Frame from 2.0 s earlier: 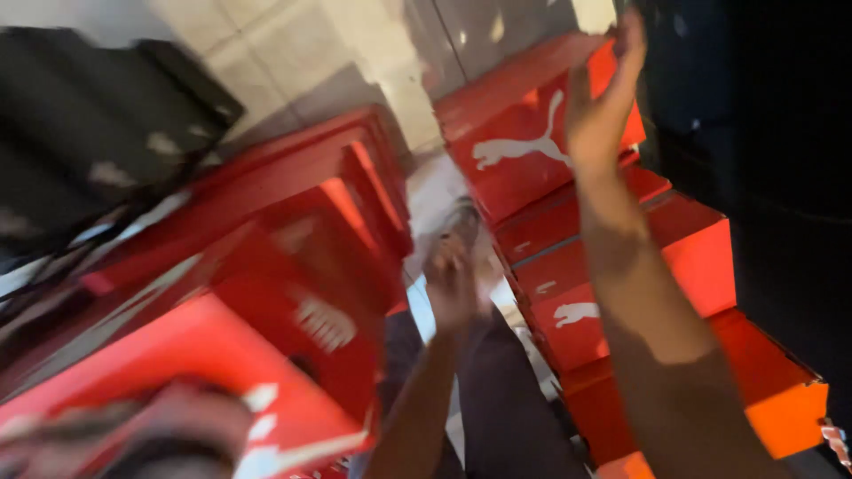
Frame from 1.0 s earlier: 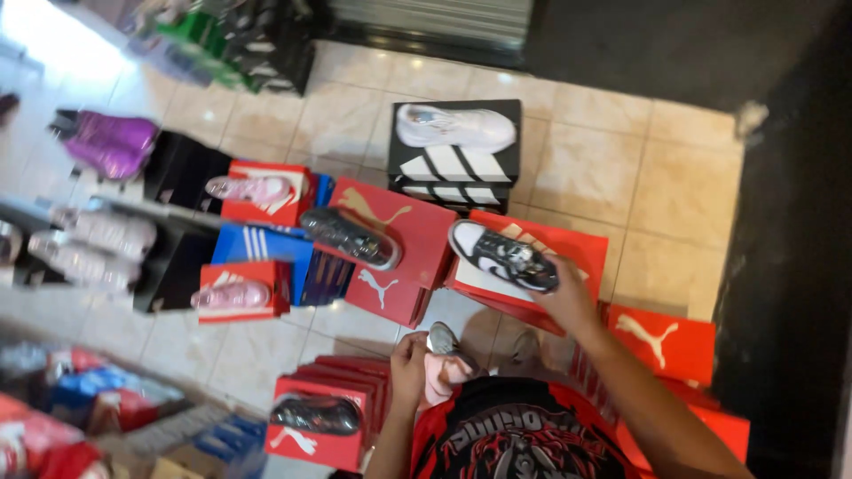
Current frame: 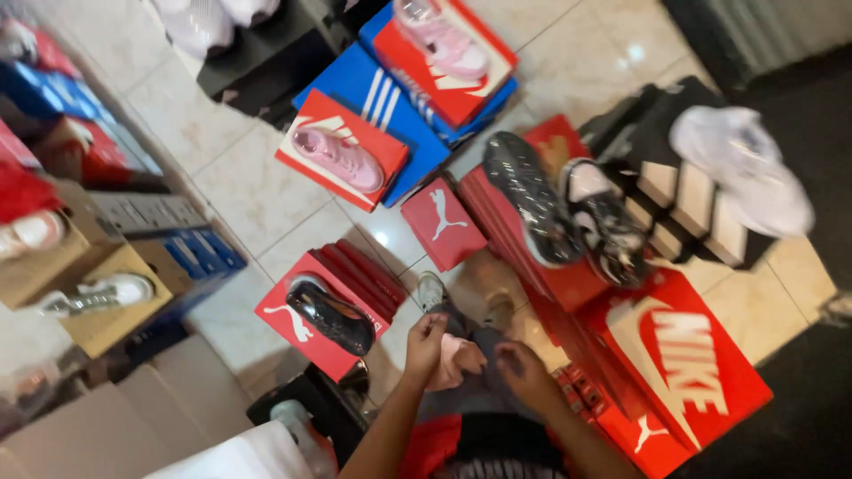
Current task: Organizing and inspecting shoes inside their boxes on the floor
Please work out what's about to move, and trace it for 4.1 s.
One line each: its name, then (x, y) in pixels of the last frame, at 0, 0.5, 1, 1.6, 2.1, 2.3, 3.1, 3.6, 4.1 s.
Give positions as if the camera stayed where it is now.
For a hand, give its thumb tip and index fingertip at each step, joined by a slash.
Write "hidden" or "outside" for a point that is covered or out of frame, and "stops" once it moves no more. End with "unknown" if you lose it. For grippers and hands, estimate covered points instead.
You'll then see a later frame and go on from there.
pink cloth: (457, 362) (410, 271) (400, 249) (356, 314) (555, 441) (637, 417) outside (759, 389) (789, 353)
red Puma shoebox: (443, 224) (443, 224) (457, 242) (459, 313) (675, 420) (737, 403) (800, 431) (718, 378) (726, 380)
left hand: (442, 316)/(448, 314) (437, 246)/(431, 230) (439, 228)/(422, 222) (424, 287)/(402, 286) (631, 431)/(639, 330) (711, 410)/(699, 326) (819, 399)/(814, 364) (692, 328)/(672, 296) (700, 332)/(677, 300)
right hand: (500, 355)/(500, 343) (467, 259)/(484, 265) (484, 252)/(480, 260) (504, 330)/(489, 332) (766, 459)/(737, 442) (826, 448)/(795, 434) (827, 467)/outside (745, 395)/(757, 366) (784, 357)/(781, 341)

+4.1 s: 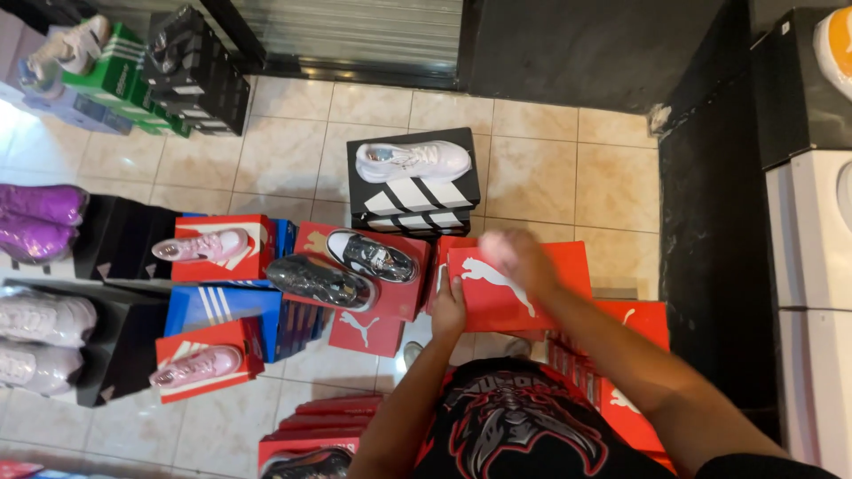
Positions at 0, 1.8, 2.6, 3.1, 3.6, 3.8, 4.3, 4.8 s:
pink cloth: (498, 247) (572, 253) (480, 345) (448, 349) (454, 262) (456, 297) (440, 302) (487, 218)
red Puma shoebox: (516, 285) (515, 284) (508, 282) (514, 282) (520, 285) (522, 288) (537, 291) (523, 271)
left hand: (457, 279)/(445, 268) (458, 275)/(446, 266) (450, 281)/(438, 268) (449, 361)/(459, 330) (448, 254)/(442, 248) (450, 282)/(439, 277) (432, 292)/(422, 284) (485, 219)/(477, 197)
right hand: (497, 253)/(490, 245) (568, 251)/(575, 250) (465, 338)/(463, 344) (467, 340)/(459, 332) (539, 300)/(576, 255) (540, 298)/(580, 254) (643, 265)/(628, 233) (566, 232)/(579, 212)

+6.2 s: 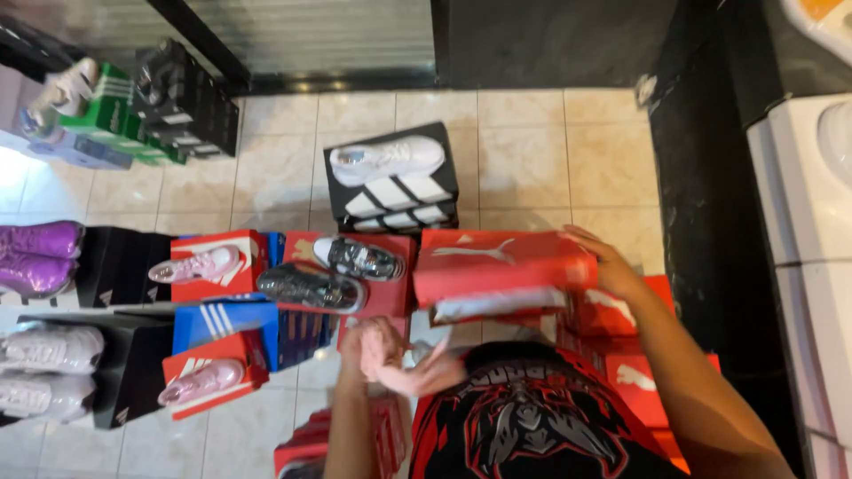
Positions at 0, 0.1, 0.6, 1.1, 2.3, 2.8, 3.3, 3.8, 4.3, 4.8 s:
pink cloth: (406, 365) (379, 370) (437, 333) (562, 325) (589, 349) (589, 338) (589, 332) (594, 330) (587, 316) (511, 391)
red Puma shoebox: (503, 273) (498, 276) (493, 275) (629, 272) (626, 314) (628, 312) (632, 315) (629, 313) (632, 302) (649, 299)
left hand: (411, 315)/(413, 302) (385, 315)/(392, 312) (462, 302)/(439, 281) (582, 287)/(544, 252) (606, 318)/(588, 318) (610, 316)/(592, 309) (601, 312)/(592, 310) (602, 310)/(592, 301) (597, 310)/(569, 293) (508, 385)/(514, 378)
right hand: (582, 267)/(562, 233) (587, 271)/(569, 246) (544, 278)/(561, 267) (679, 295)/(696, 271) (685, 284)/(680, 302) (689, 290)/(683, 305) (688, 273)/(678, 288) (685, 276)/(680, 292) (690, 264)/(691, 267) (608, 292)/(605, 287)

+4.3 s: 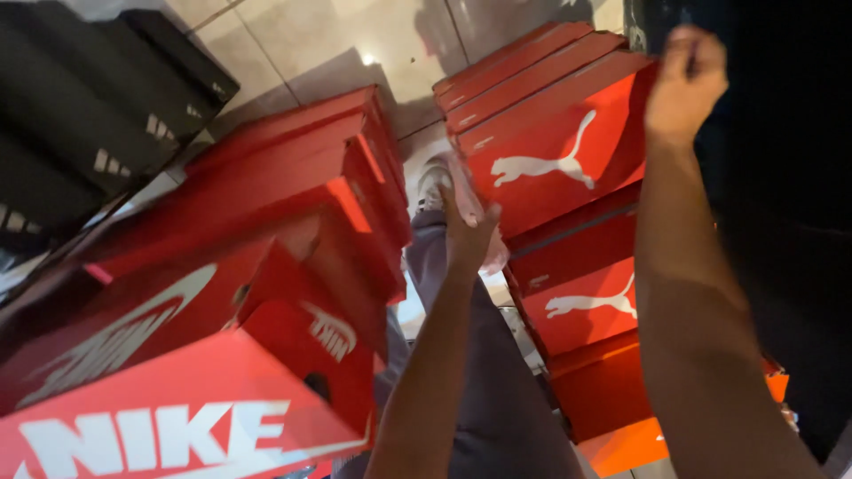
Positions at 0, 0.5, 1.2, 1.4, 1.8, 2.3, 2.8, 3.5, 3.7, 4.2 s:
pink cloth: (482, 226) (406, 392) (289, 349) (298, 286) (269, 311) (317, 327) (372, 477) outside outside outside
red Puma shoebox: (556, 152) (575, 147) stops
red Puma shoebox: (226, 301) (226, 301) (226, 301) (226, 301) (229, 300) (252, 312) outside outside outside outside
left hand: (496, 212)/(444, 183) (399, 385)/(404, 368) (238, 357)/(260, 337) (250, 316)/(251, 311) (207, 315)/(216, 312) (218, 340)/(220, 331) outside outside outside outside
right hand: (675, 37)/(677, 38) (494, 252)/(487, 233) (285, 328)/(291, 322) (290, 276)/(289, 276) (257, 303)/(266, 312) (299, 310)/(299, 316) (360, 477)/(361, 456) outside/(334, 471) outside/(331, 418) outside

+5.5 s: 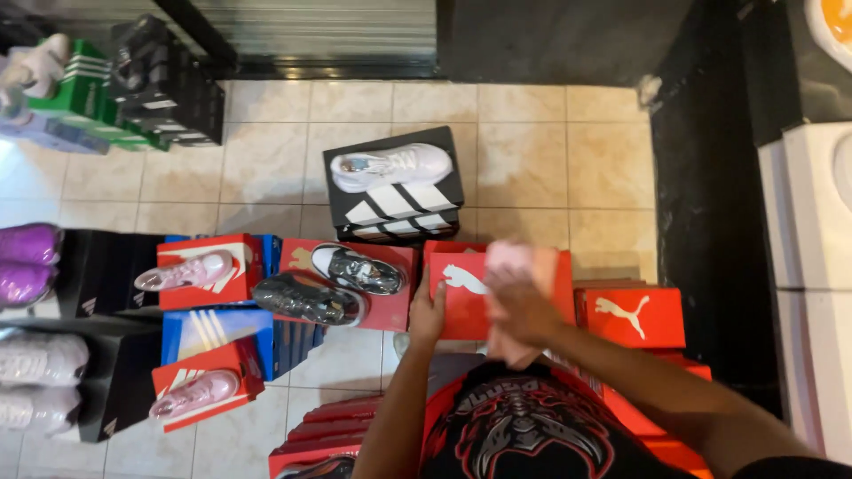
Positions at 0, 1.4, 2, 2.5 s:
pink cloth: (519, 286) (457, 335) (420, 318) (425, 318)
left hand: (443, 284)/(428, 267) (440, 284)/(425, 267) (418, 327)/(422, 313) (427, 296)/(417, 287)
right hand: (496, 321)/(490, 283) (474, 335)/(475, 340) (469, 336)/(469, 323) (530, 310)/(568, 262)

